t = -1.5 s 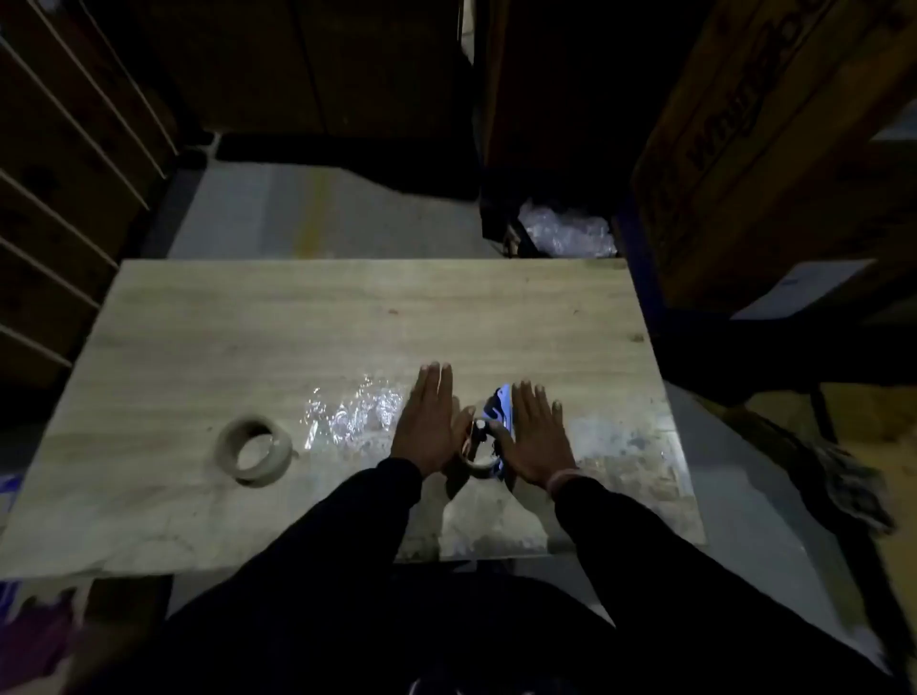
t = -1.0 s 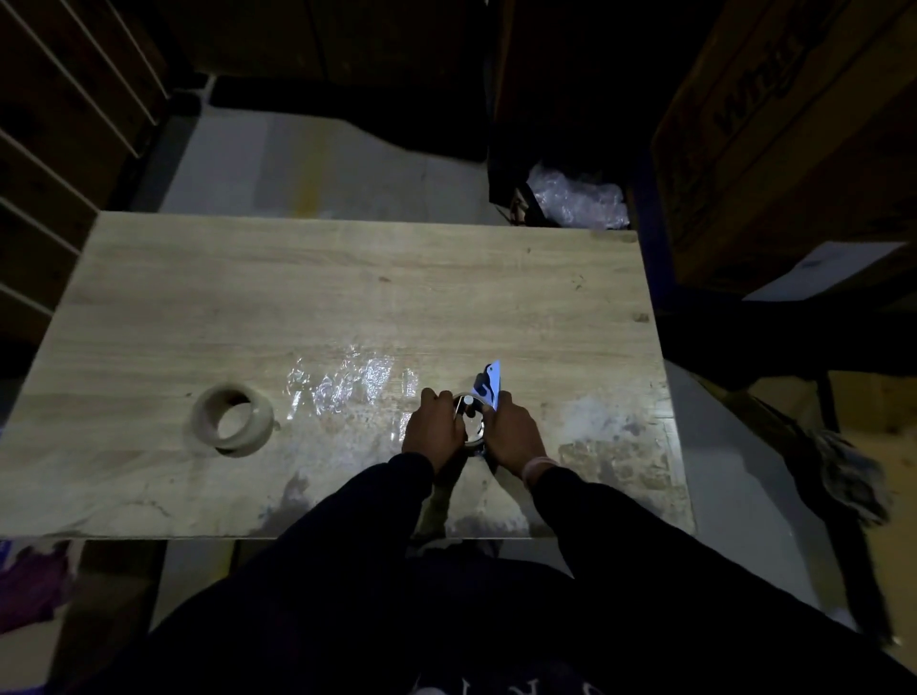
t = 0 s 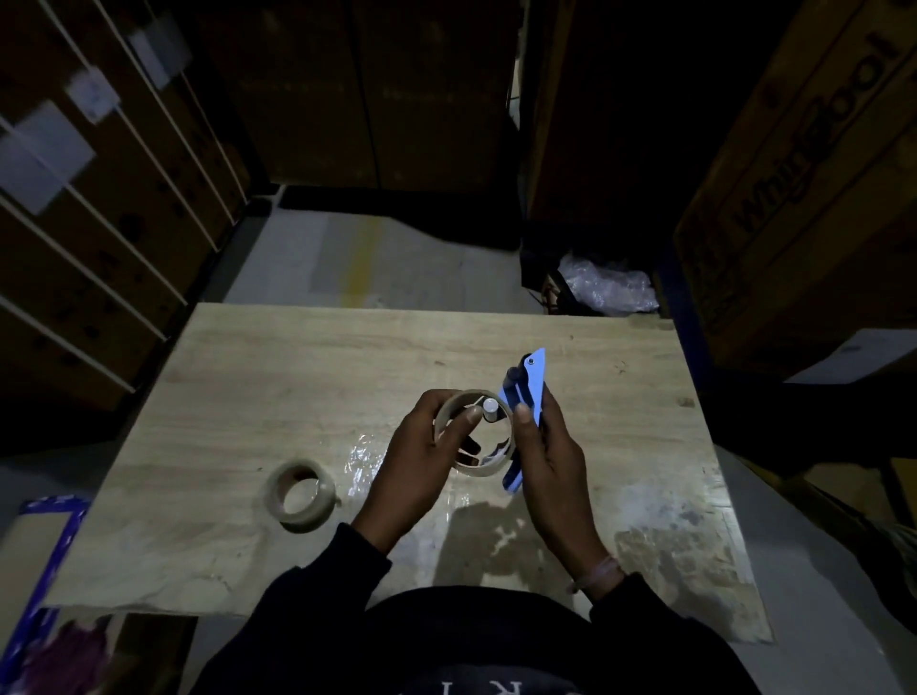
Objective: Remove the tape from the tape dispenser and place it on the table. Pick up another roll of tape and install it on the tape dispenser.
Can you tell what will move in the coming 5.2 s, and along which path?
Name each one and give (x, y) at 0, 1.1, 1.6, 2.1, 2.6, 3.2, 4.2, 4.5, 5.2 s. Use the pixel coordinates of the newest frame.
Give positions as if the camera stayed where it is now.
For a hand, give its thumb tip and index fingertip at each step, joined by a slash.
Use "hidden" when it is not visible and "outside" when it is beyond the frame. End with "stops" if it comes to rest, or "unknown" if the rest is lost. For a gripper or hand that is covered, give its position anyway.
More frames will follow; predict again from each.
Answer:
blue tape dispenser: (517, 417) (516, 440) (544, 444) (582, 450) (612, 457) (661, 463) (592, 444) (484, 451) (375, 465)
nearly empty brown tape roll: (474, 431) (463, 434) (492, 436) (532, 441) (556, 390) (540, 403) (542, 394) stops
left hand: (474, 407)/(478, 401) (478, 409)/(485, 413) (510, 400)/(517, 412) (545, 400)/(555, 415) (545, 354)/(560, 370) (522, 396)/(515, 408) (486, 407)/(489, 408) (361, 438)/(362, 431) (295, 484)/(304, 469)
right hand: (526, 406)/(525, 372) (531, 426)/(517, 390) (552, 434)/(557, 391) (591, 442)/(596, 405) (628, 450)/(625, 418) (674, 460)/(678, 472) (605, 439)/(606, 452) (500, 441)/(484, 446) (397, 460)/(397, 435)

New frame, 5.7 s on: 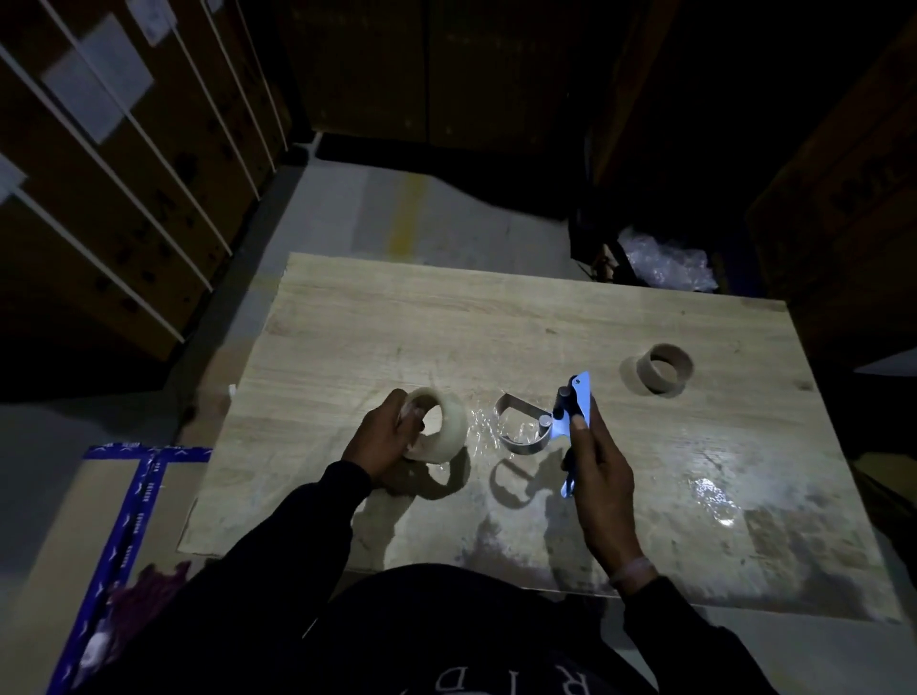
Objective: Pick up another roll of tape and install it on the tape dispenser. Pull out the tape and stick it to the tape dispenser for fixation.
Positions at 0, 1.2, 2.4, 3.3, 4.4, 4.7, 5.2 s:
blue tape dispenser: (562, 426) (548, 419) (555, 412) (546, 404) (486, 411) (479, 416) (492, 428)
full roll of clear tape: (433, 426) (498, 422) (499, 422) (492, 422) (473, 362) (476, 368) (489, 376)
left hand: (418, 410)/(415, 417) (479, 387)/(466, 389) (471, 395)/(468, 402) (460, 404)/(469, 390) (437, 343)/(497, 370) (443, 336)/(490, 363) (454, 340)/(508, 368)
right hand: (580, 421)/(582, 394) (553, 423)/(568, 383) (558, 414)/(575, 369) (526, 414)/(561, 370) (487, 456)/(499, 413) (513, 373)/(518, 343) (503, 360)/(505, 359)

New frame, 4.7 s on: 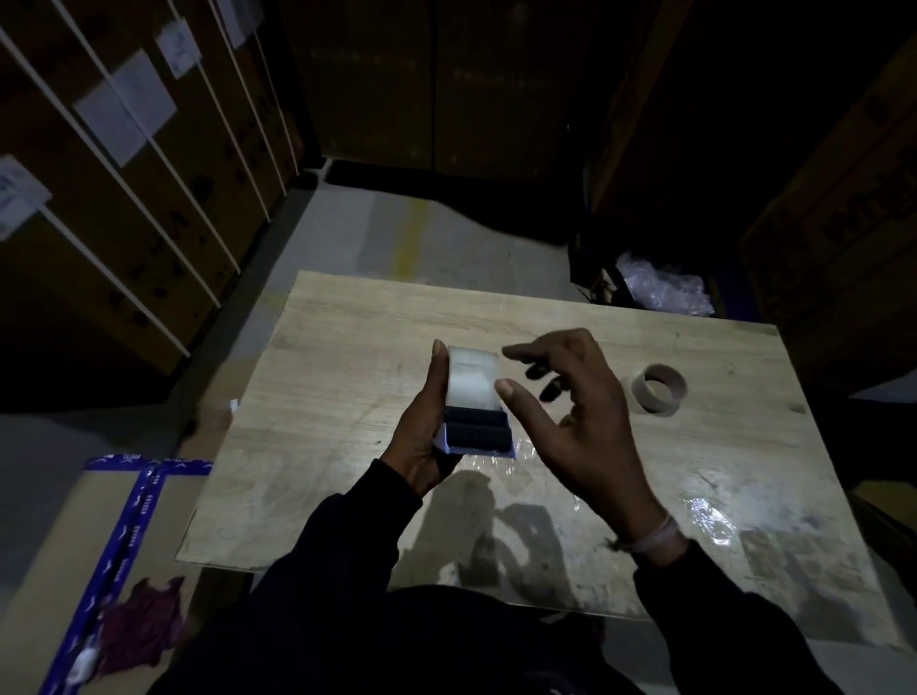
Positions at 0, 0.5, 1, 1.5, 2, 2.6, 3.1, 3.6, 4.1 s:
blue tape dispenser: (476, 427) (488, 438) (491, 457) (480, 490) (474, 529) (478, 468) (478, 480) (481, 502) (479, 466)
full roll of clear tape: (473, 380) (485, 388) (493, 399) (492, 426) (491, 453) (486, 412) (484, 421) (488, 435) (471, 414)
left hand: (443, 349)/(487, 377) (453, 353)/(504, 381) (459, 355)/(505, 382) (471, 365)/(512, 404) (489, 377)/(513, 412) (441, 377)/(508, 414) (459, 380)/(502, 416) (460, 385)/(498, 419) (428, 386)/(479, 415)
right hand: (507, 382)/(512, 355) (498, 371)/(500, 370) (518, 356)/(516, 365) (518, 360)/(518, 371) (538, 350)/(535, 362) (533, 325)/(530, 339) (526, 352)/(522, 364) (538, 345)/(533, 357) (503, 383)/(501, 396)

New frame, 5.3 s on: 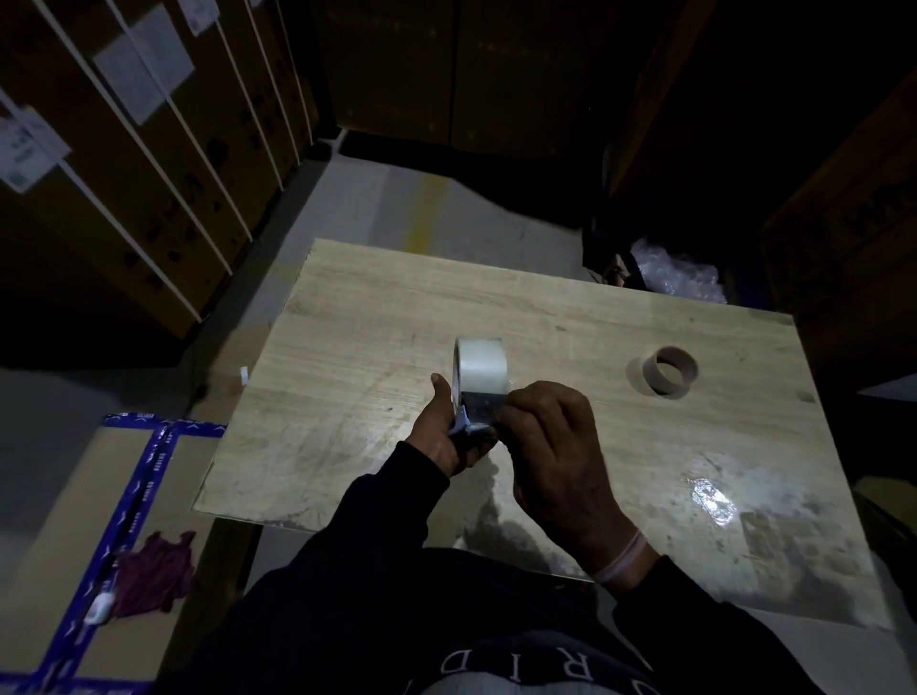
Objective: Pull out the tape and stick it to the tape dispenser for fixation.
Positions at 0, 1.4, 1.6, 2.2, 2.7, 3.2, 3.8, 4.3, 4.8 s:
blue tape dispenser: (477, 417) (475, 390) (480, 377) (489, 377) (487, 391) (484, 394) (481, 379) (480, 381) (480, 387)
full roll of clear tape: (480, 370) (467, 347) (460, 340) (466, 337) (471, 335) (474, 336) (469, 336) (468, 342) (471, 347)
left hand: (439, 375)/(482, 398) (425, 339)/(478, 361) (421, 334)/(476, 352) (416, 327)/(469, 328) (426, 306)/(460, 316) (429, 303)/(468, 313) (423, 316)/(469, 340) (409, 333)/(472, 350) (427, 333)/(475, 348)
right hand: (511, 416)/(509, 406) (503, 370)/(502, 354) (504, 367)/(537, 325) (541, 336)/(533, 308) (513, 385)/(513, 347) (517, 398)/(521, 368) (515, 347)/(520, 353) (516, 342)/(520, 345) (523, 362)/(515, 363)

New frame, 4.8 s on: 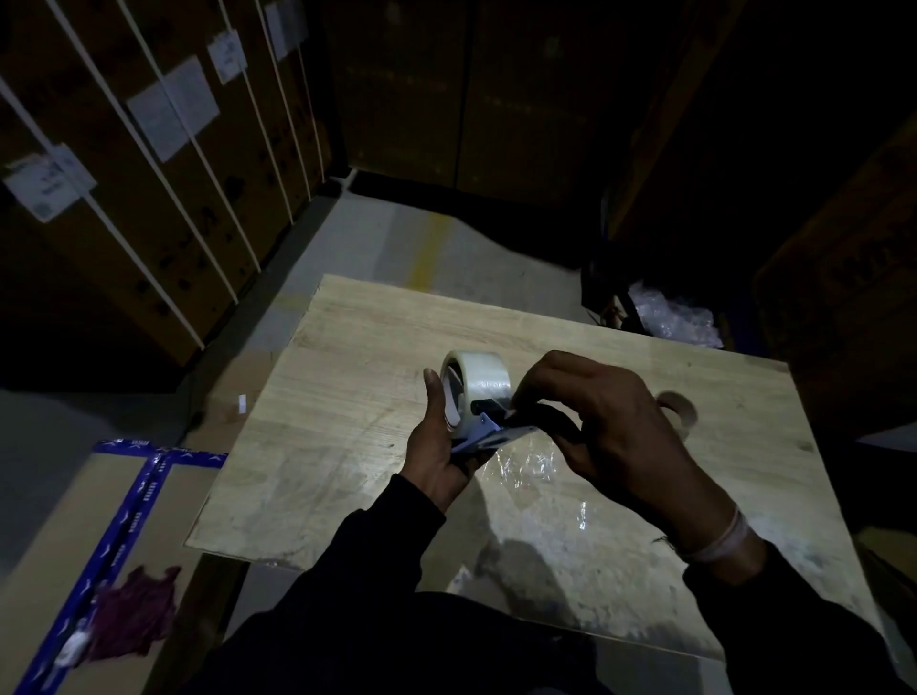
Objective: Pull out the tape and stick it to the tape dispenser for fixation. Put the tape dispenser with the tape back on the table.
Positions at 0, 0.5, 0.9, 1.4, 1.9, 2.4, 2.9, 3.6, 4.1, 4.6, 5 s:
blue tape dispenser: (484, 428) (473, 421) (469, 422) (484, 399) (543, 363) (576, 361) (598, 352) (567, 372) (567, 383) (578, 381) (571, 397)
full roll of clear tape: (476, 388) (463, 380) (460, 381) (456, 377) (488, 358) (528, 379) (553, 379) (534, 412) (537, 420) (547, 417) (542, 433)
left hand: (434, 373)/(480, 388) (427, 366)/(468, 380) (420, 370)/(466, 380) (423, 359)/(464, 378) (455, 349)/(499, 372) (522, 380)/(532, 395) (533, 406)/(515, 371) (528, 364)/(533, 390) (538, 370)/(538, 400) (548, 368)/(546, 399) (533, 381)/(545, 413)
right hand: (531, 409)/(523, 410) (514, 414)/(513, 417) (497, 425)/(504, 415) (536, 386)/(541, 384) (525, 371)/(592, 332) (595, 343)/(611, 319) (616, 336)/(627, 311) (580, 355)/(584, 332) (580, 367)/(581, 348) (591, 365)/(593, 344) (585, 382)/(586, 364)

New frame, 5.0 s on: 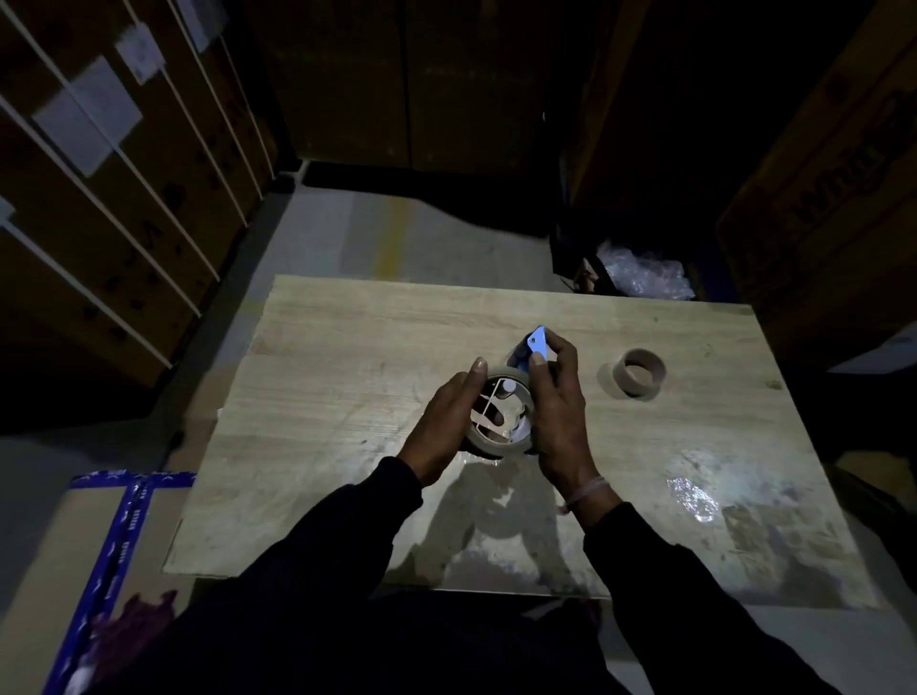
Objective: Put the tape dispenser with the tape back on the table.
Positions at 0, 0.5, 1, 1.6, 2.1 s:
blue tape dispenser: (526, 371) (529, 381) (514, 420) (510, 435) (509, 435)
full roll of clear tape: (500, 411) (501, 417) (496, 448) (491, 465) (493, 466)
left hand: (484, 360)/(502, 390) (488, 366)/(507, 396) (481, 423)/(481, 435) (478, 447)/(477, 439) (482, 450)/(476, 446)
right hand: (537, 354)/(538, 335) (539, 364)/(540, 346) (514, 401)/(515, 390) (516, 421)/(512, 411) (518, 424)/(516, 412)

